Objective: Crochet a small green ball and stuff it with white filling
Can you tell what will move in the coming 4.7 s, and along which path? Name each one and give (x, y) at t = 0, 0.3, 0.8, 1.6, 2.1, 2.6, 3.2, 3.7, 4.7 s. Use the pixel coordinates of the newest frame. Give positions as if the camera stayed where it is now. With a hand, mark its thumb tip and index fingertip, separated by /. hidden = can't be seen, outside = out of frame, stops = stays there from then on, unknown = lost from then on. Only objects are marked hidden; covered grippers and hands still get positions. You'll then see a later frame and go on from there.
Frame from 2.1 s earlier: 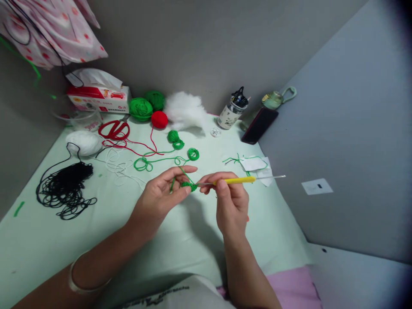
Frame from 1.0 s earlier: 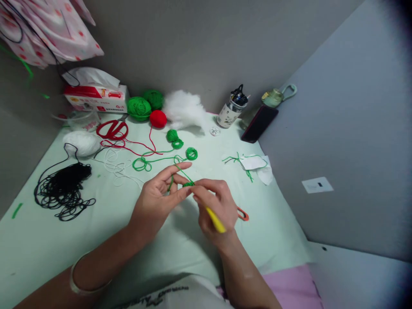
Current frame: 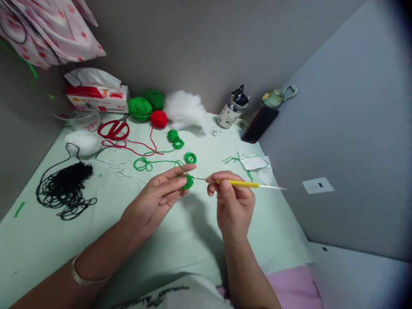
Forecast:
yellow-handled crochet hook: (238, 184) (230, 180) (234, 176) (240, 189) (216, 211) (230, 178) (231, 200) (222, 213) (229, 179)
small green crochet piece: (188, 182) (196, 186) (193, 187) (189, 183) (192, 191) (195, 184) (187, 183) (191, 189) (190, 189)
left hand: (190, 179)/(194, 168) (196, 183)/(199, 171) (192, 183)/(194, 172) (190, 179)/(191, 164) (194, 181)/(198, 172) (194, 183)/(198, 171) (189, 183)/(195, 172) (193, 182)/(198, 167) (198, 190)/(199, 170)
right hand: (219, 180)/(209, 178) (213, 178)/(205, 178) (220, 177)/(210, 181) (222, 183)/(212, 183) (201, 193)/(194, 184) (215, 176)/(206, 176) (207, 192)/(197, 186) (203, 196)/(193, 186) (215, 177)/(206, 179)

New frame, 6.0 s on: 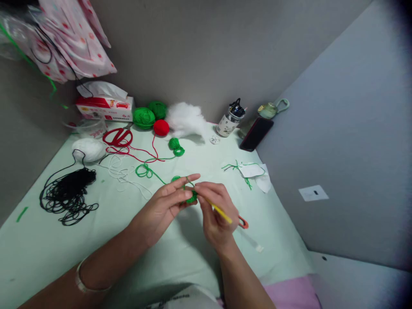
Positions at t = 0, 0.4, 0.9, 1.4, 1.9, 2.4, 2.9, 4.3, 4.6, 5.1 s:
yellow-handled crochet hook: (221, 213) (227, 193) (237, 199) (228, 185) (233, 182) (233, 202) (242, 197) (225, 225) (241, 195) (204, 230)
small green crochet piece: (191, 197) (193, 193) (191, 192) (193, 193) (192, 192) (188, 190) (190, 188) (189, 192) (191, 192) (188, 190)
left hand: (195, 189)/(199, 175) (197, 191)/(200, 173) (194, 188)/(199, 175) (199, 194)/(200, 177) (195, 190)/(197, 176) (193, 191)/(195, 177) (193, 186)/(196, 172) (196, 191)/(191, 167) (195, 187)/(198, 171) (196, 187)/(198, 174)
right hand: (202, 198)/(196, 190) (208, 189)/(203, 186) (215, 191)/(209, 186) (214, 184)/(207, 184) (220, 181)/(212, 186) (211, 197)/(200, 194) (223, 190)/(215, 189) (202, 203)/(191, 198) (223, 192)/(213, 192) (196, 203)/(186, 194)

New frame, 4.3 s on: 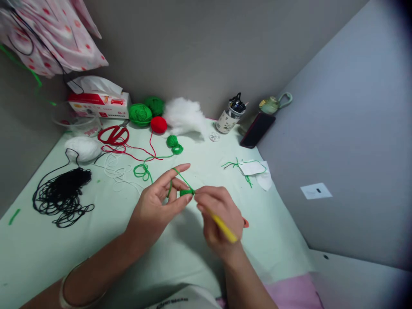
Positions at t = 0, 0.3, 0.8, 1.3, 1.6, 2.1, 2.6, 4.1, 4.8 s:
yellow-handled crochet hook: (224, 228) (241, 196) (202, 234) (228, 189) (231, 181) (204, 235) (227, 199) (226, 188) (225, 182)
small green crochet piece: (187, 192) (189, 193) (185, 191) (190, 194) (190, 193) (188, 191) (191, 192) (194, 197) (187, 198)
left hand: (194, 192)/(189, 166) (193, 188)/(196, 171) (193, 187)/(196, 173) (195, 190)/(198, 176) (191, 190)/(195, 178) (194, 191)/(191, 168) (195, 192)/(196, 173) (197, 194)/(201, 177) (190, 190)/(198, 173)
right hand: (200, 205)/(188, 200) (222, 193)/(212, 193) (194, 205)/(182, 196) (208, 186)/(200, 185) (219, 179)/(209, 185) (194, 205)/(182, 198) (202, 193)/(195, 188) (210, 186)/(203, 185) (215, 179)/(207, 183)

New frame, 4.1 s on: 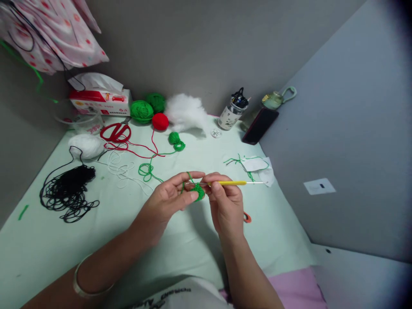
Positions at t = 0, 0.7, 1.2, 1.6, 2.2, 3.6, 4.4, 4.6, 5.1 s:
yellow-handled crochet hook: (229, 183) (228, 177) (228, 184) (235, 178) (207, 228) (236, 179) (247, 192) (231, 193) (235, 187)
small green crochet piece: (198, 192) (191, 193) (198, 193) (194, 189) (194, 187) (194, 190) (191, 186) (195, 188) (194, 188)
left hand: (201, 189)/(204, 173) (193, 185)/(201, 169) (201, 191)/(202, 171) (197, 187)/(197, 169) (198, 185)/(198, 168) (197, 188)/(200, 173) (194, 184)/(196, 164) (199, 189)/(202, 171) (196, 184)/(199, 170)
right hand: (213, 181)/(206, 180) (218, 174)/(210, 179) (211, 183)/(204, 183) (223, 176)/(214, 182) (198, 201)/(188, 193) (222, 179)/(212, 183) (225, 186)/(214, 187) (209, 186)/(202, 184) (216, 184)/(207, 182)

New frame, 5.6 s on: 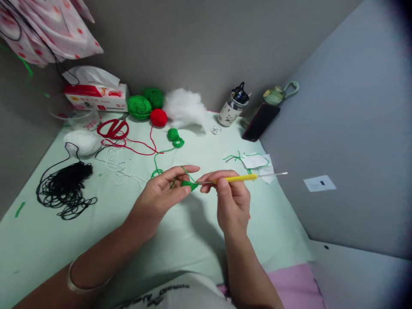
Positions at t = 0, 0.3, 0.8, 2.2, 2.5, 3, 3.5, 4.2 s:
yellow-handled crochet hook: (238, 179) (206, 223) (230, 190) (210, 221) (235, 187) (264, 244) (272, 241) (290, 254)
small green crochet piece: (190, 185) (190, 183) (193, 185) (193, 181) (193, 186) (206, 215) (223, 243) (243, 260)
left hand: (193, 184)/(196, 170) (195, 182)/(195, 162) (196, 183)/(197, 164) (194, 180)/(196, 162) (198, 185)/(201, 168) (214, 210)/(214, 186) (231, 237)/(225, 202) (255, 267)/(246, 220)
right hand: (221, 178)/(209, 180) (198, 195)/(185, 188) (205, 185)/(198, 180) (199, 195)/(188, 186) (214, 181)/(203, 181) (233, 220)/(223, 217) (245, 239)/(226, 234) (267, 251)/(247, 240)

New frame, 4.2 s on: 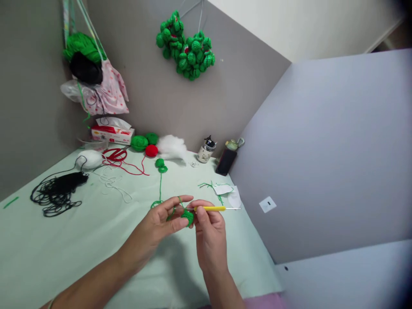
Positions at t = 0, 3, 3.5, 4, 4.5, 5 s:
yellow-handled crochet hook: (212, 209) (143, 180) (156, 172) (170, 177) (180, 185) (180, 187)
small green crochet piece: (187, 218) (124, 191) (135, 181) (154, 184) (163, 190) (164, 193)
green water bottle with loop lid: (230, 149) hidden hidden outside stops
left hand: (191, 214)/(194, 197) (127, 188)/(131, 181) (140, 173)/(142, 170) (158, 177)/(161, 176) (165, 185)/(168, 184) (166, 192)/(167, 182)

